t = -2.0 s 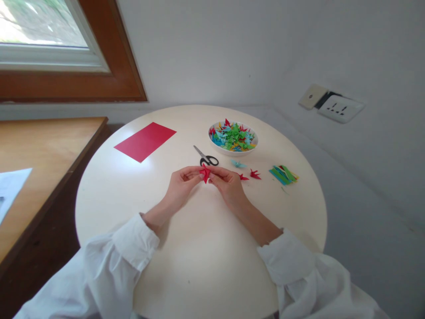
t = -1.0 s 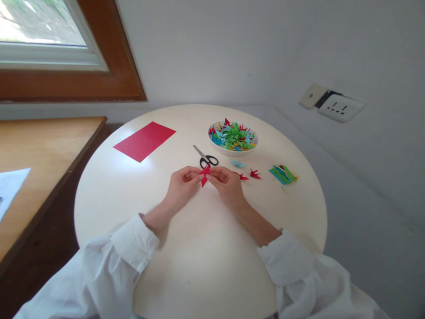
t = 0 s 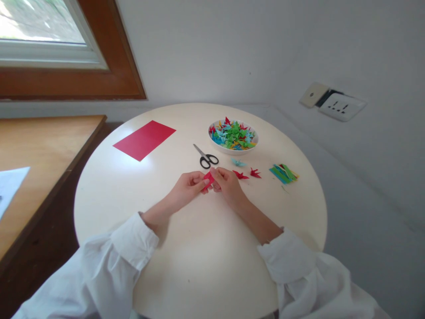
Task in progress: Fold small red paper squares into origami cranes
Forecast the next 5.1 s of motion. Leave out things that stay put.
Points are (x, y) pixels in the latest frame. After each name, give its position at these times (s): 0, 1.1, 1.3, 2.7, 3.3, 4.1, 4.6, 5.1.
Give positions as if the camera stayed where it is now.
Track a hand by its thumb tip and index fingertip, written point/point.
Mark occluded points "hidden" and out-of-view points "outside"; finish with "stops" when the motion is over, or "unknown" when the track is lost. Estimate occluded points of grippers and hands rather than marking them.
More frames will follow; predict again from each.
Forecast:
partly folded red origami paper: (209, 179) (212, 179) (211, 177) (206, 173) (205, 170) (205, 173) (206, 173) (207, 170)
left hand: (213, 180)/(211, 188) (211, 181)/(209, 189) (208, 177)/(207, 180) (207, 174)/(206, 174) (207, 175)/(205, 176) (207, 177)/(201, 180) (207, 176)/(196, 174) (206, 176)/(202, 168)
right hand: (210, 168)/(215, 183) (214, 166)/(214, 187) (215, 165)/(213, 185) (208, 173)/(208, 172) (206, 174)/(208, 174) (206, 177)/(209, 178) (208, 174)/(214, 170) (209, 171)/(213, 164)

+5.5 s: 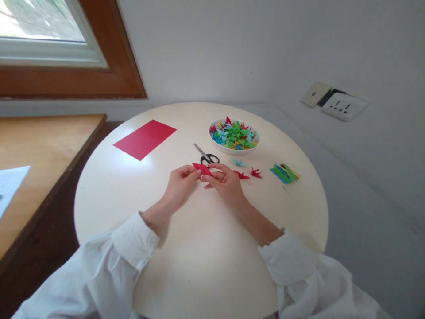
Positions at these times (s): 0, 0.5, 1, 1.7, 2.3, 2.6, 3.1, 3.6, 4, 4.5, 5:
right hand: (203, 176)/(207, 167) (206, 176)/(206, 169) (205, 179)/(205, 176) (205, 176)/(207, 177) (206, 173)/(208, 177) (207, 173)/(209, 177) (207, 176)/(206, 177) (208, 175)/(207, 177) (207, 175)/(214, 164) (208, 175)/(208, 165) (210, 175)/(210, 175)

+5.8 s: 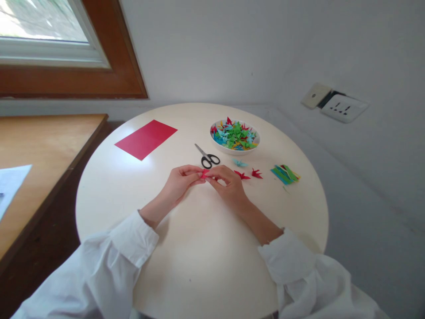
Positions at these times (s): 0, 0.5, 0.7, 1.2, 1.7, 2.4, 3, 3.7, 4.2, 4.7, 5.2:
left hand: (206, 175)/(205, 173) (208, 176)/(206, 174) (210, 176)/(209, 173) (211, 176)/(208, 171) (210, 177)/(206, 172) (210, 177)/(205, 167) (207, 177)/(203, 167) (206, 173)/(203, 177) (205, 173)/(206, 164) (206, 175)/(204, 174) (208, 175)/(205, 176)
right hand: (207, 178)/(204, 177) (208, 177)/(205, 179) (209, 176)/(208, 177) (208, 176)/(208, 175) (207, 176)/(208, 178) (206, 177)/(214, 170) (207, 174)/(207, 173) (207, 174)/(210, 176) (204, 178)/(202, 174) (205, 178)/(205, 177) (206, 176)/(206, 177)

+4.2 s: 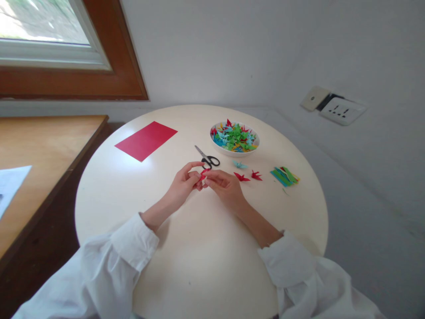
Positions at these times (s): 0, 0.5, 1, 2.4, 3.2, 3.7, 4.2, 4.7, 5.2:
partly folded red origami paper: (203, 176) (204, 178) (205, 177) (205, 177) (208, 182) (205, 182) (204, 169) (205, 169) (202, 164)
left hand: (205, 175)/(206, 167) (206, 177)/(204, 177) (209, 177)/(206, 179) (209, 178)/(203, 182) (215, 181)/(208, 184) (208, 184)/(213, 183) (205, 170)/(202, 172) (205, 171)/(204, 171) (200, 168)/(198, 167)
right hand: (205, 181)/(202, 176) (206, 180)/(205, 179) (206, 178)/(206, 180) (207, 177)/(209, 177) (208, 172)/(213, 187) (207, 173)/(215, 186) (205, 173)/(211, 174) (205, 173)/(206, 174) (200, 171)/(200, 169)

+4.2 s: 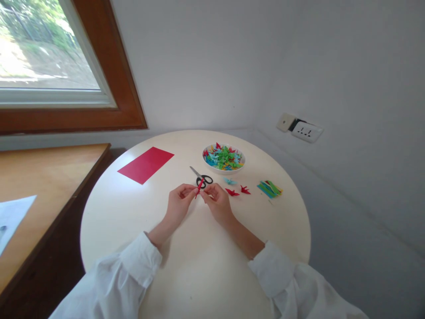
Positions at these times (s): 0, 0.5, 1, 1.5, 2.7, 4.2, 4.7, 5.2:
right hand: (200, 191)/(206, 192) (200, 191)/(201, 192) (196, 190)/(196, 188) (193, 190)/(192, 184) (197, 188)/(195, 181) (196, 188)/(193, 186) (197, 189)/(195, 187) (195, 190)/(195, 189)

